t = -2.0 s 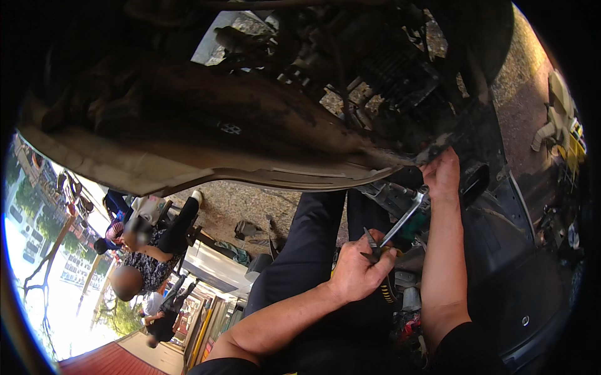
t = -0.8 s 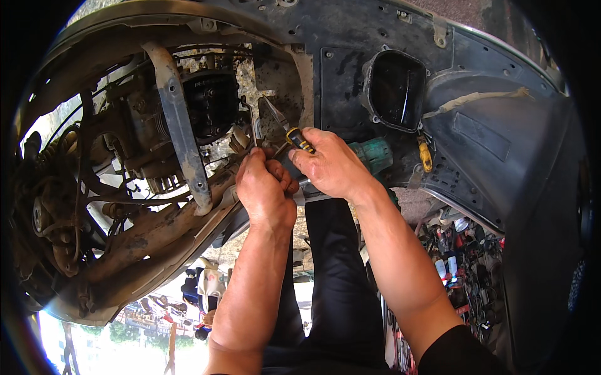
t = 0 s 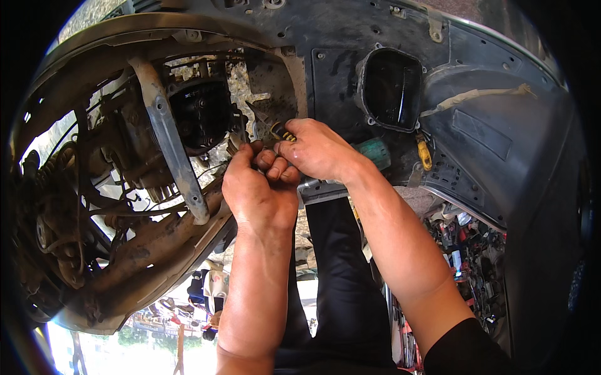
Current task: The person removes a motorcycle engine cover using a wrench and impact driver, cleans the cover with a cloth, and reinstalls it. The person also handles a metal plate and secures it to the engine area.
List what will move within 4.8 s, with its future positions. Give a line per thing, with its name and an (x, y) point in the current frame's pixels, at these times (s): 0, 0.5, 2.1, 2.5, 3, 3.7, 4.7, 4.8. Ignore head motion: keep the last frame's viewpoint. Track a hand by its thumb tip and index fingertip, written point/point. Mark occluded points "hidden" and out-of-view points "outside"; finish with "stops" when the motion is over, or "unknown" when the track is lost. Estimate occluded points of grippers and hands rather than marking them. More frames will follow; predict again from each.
yellow and black needle-nose pliers: (275, 129) (266, 126) stops
left hand: (244, 144)/(255, 149) (245, 154)/(252, 155) (257, 165)/(261, 155) (254, 165)/(260, 158) (255, 165)/(260, 158) (256, 163)/(258, 165) (258, 160)/(264, 160) (257, 161)/(264, 160)
right hand: (281, 145)/(290, 146) (274, 143)/(282, 143) (280, 148)/(282, 135) (279, 149)/(282, 138) (276, 146)/(277, 135) (281, 149)/(277, 142) (279, 148)/(278, 137) (283, 148)/(277, 143)

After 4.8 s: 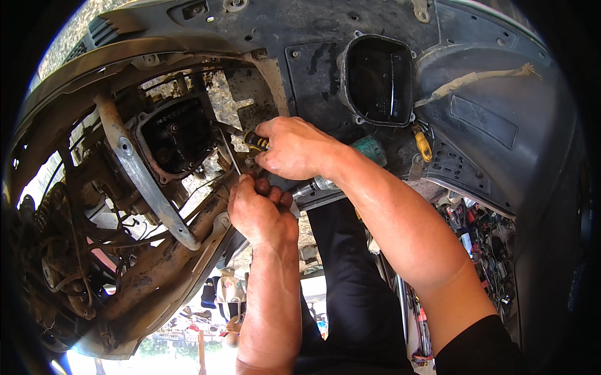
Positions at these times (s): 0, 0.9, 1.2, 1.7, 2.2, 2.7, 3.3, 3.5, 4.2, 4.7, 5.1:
silver offset ring wrench: (231, 156) (228, 151) (243, 149) (274, 199) (271, 242) (269, 239) (257, 222) (250, 197) (231, 151) stops
yellow and black needle-nose pliers: (246, 137) (247, 131) (250, 129) (265, 237) (262, 281) (260, 278) (253, 263) (250, 238) (262, 140) (251, 136) (250, 137)
left hand: (245, 175)/(251, 173) (238, 163)/(247, 164) (240, 146)/(248, 154) (274, 245)/(274, 233) (272, 287)/(269, 267) (269, 284)/(268, 262) (261, 266)/(263, 245) (255, 235)/(258, 220) (237, 166)/(248, 166) (241, 166)/(248, 171) (241, 170)/(248, 176)
right hand: (269, 158)/(264, 153) (260, 145)/(266, 149) (265, 144)/(278, 151) (274, 160)/(284, 172) (218, 117)/(219, 123) (220, 117)/(219, 120) (224, 120)/(228, 135) (247, 215)/(272, 197) (280, 173)/(288, 167) (265, 161)/(269, 160) (264, 156)/(271, 158)

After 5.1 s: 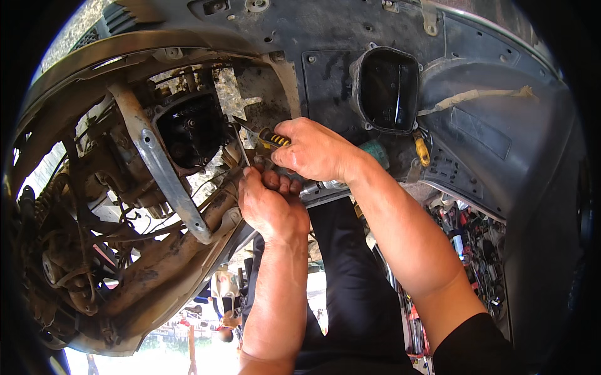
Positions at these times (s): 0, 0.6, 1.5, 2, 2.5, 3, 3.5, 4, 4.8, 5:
silver offset ring wrench: (242, 150) (236, 145) (236, 151) (245, 132) (255, 109) (269, 84) (252, 245) (270, 247) (281, 253) (281, 248)
yellow and black needle-nose pliers: (262, 136) (260, 133) (256, 135) (282, 154) (264, 152) (264, 219) (268, 291) (281, 289) (289, 290) (288, 289)
left hand: (251, 167)/(258, 173) (237, 158)/(245, 161) (239, 158)/(246, 163) (220, 106)/(208, 129) (217, 72)/(204, 74) (289, 92)/(294, 99) (279, 273)/(278, 270) (291, 278)/(288, 275) (301, 282)/(296, 282) (301, 281)/(296, 281)
right hand: (275, 155)/(281, 156) (272, 151)/(273, 156) (268, 161)/(261, 152) (275, 166)/(264, 159) (273, 171)/(264, 157) (292, 175)/(295, 151) (237, 125)/(245, 141) (231, 116)/(233, 117) (198, 149)/(198, 139) (200, 151)/(195, 139)

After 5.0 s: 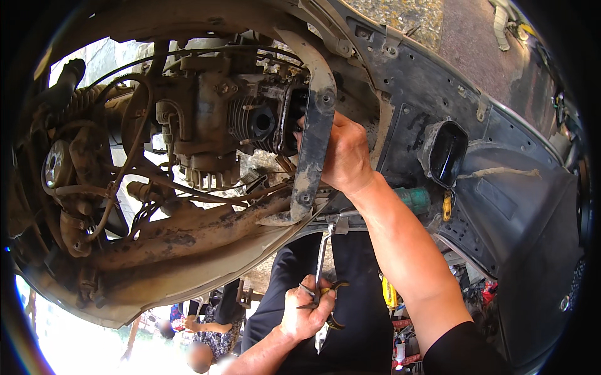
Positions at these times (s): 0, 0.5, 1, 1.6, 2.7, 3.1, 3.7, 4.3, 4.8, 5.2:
silver offset ring wrench: (320, 258) (321, 262) (320, 261) (295, 259) (320, 255) (334, 248) (359, 241) (410, 239) (407, 243) (413, 226)
yellow and black needle-nose pliers: (316, 298) (318, 300) (316, 300) (291, 299) (318, 290) (341, 289) (360, 271) (392, 266) (411, 263) hidden
left hand: (332, 293)/(326, 291) (333, 293)/(328, 291) (333, 293)/(329, 293) (322, 289)/(319, 287) (331, 295)/(329, 295) (348, 307)/(339, 288) (346, 316)/(340, 300) (330, 318)/(328, 306) (314, 319)/(312, 309) (305, 315)/(303, 303)
right hand: (299, 139)/(304, 126) (295, 136)/(300, 128) (321, 120)/(315, 120) (312, 120)/(312, 120) (359, 184)/(350, 180) (322, 327)/(316, 280) (341, 288)/(342, 287) (396, 283)/(405, 277) (406, 285)/(414, 276) (401, 269)/(406, 260)

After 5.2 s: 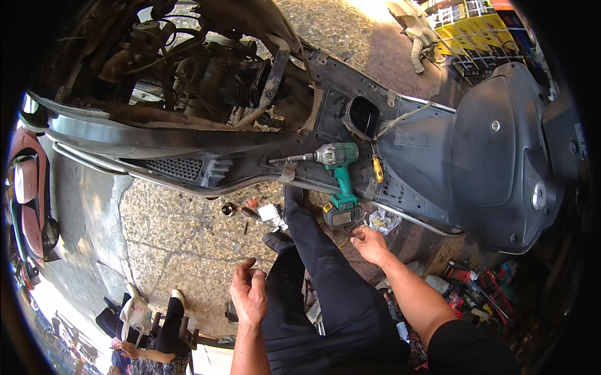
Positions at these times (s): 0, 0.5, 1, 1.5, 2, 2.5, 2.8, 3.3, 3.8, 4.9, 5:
silver offset ring wrench: (358, 226) hidden hidden hidden hidden hidden (366, 211) stops
metal engine valve cover with attached hose: (362, 116) (362, 116) (362, 116) (362, 116) (375, 116) (306, 236) (296, 278) (290, 263) (301, 270) (350, 219) (350, 220)
left hand: (258, 272)/(255, 262) (258, 244)/(257, 235) (271, 240)/(270, 232) (280, 240)/(278, 233) (280, 238)/(278, 232) (268, 215)/(295, 208) (253, 261)/(283, 244) (294, 266)/(266, 240) (296, 268)/(292, 242) (354, 215)/(346, 196) (355, 216)/(347, 196)
right hand: (352, 240)/(355, 234) (361, 182)/(371, 176) (365, 155)/(378, 154) (371, 139)/(371, 143) (383, 142)/(383, 141) (325, 250)/(329, 241) (310, 293)/(311, 277) (338, 288)/(337, 282) (347, 276)/(351, 270) (388, 228)/(390, 228) (389, 231)/(391, 231)

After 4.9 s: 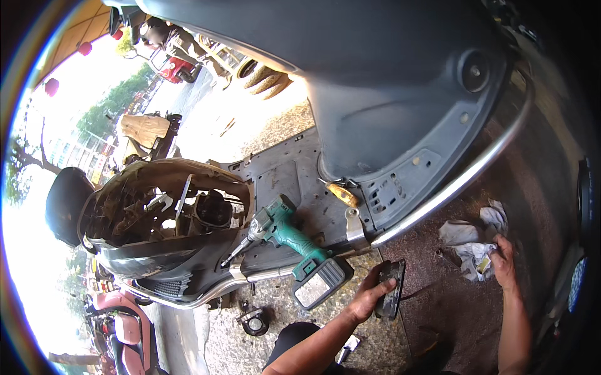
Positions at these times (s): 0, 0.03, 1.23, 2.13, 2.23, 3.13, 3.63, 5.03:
metal engine valve cover with attached hose: (390, 289) (390, 289) (395, 304) (392, 284) (407, 289) (392, 268) (396, 266) (396, 272)
stained white cloth: (474, 246) (473, 248) (433, 309) (428, 317) (432, 308) (434, 326) (421, 317) (476, 310)
left hand: (394, 280)/(387, 264) (395, 279)/(388, 263) (397, 299)/(406, 270) (384, 288)/(388, 255) (400, 295)/(394, 255) (374, 269)/(385, 244) (390, 266)/(395, 244) (381, 272)/(416, 267)
right hand: (488, 252)/(490, 249) (488, 255)/(491, 252) (423, 277)/(431, 268) (437, 292)/(440, 286) (427, 292)/(425, 285) (458, 306)/(444, 308) (417, 301)/(408, 296) (484, 297)/(486, 298)

